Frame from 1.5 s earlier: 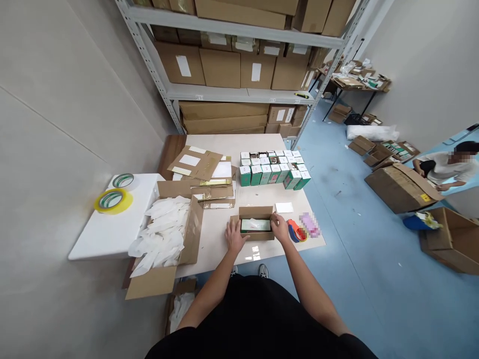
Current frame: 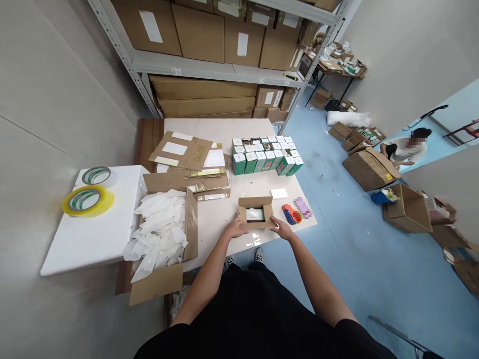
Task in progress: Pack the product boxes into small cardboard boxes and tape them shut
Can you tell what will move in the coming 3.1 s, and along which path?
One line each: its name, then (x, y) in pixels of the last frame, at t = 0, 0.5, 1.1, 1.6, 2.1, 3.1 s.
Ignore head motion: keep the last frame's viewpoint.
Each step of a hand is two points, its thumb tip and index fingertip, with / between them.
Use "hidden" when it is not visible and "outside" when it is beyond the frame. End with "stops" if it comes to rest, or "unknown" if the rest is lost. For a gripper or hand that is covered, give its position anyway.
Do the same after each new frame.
orange and blue tape dispenser: (291, 214) (291, 214) (291, 214) (291, 214) (289, 213) (269, 204)
left hand: (248, 231)/(245, 221) (243, 222)/(238, 206) (249, 225)/(249, 212) (254, 220)/(249, 210) stops
right hand: (269, 228)/(269, 218) (268, 215)/(275, 212) (269, 214)/(278, 209) (280, 206)/(281, 198) (286, 219)/(288, 215) (272, 211)/(269, 207)

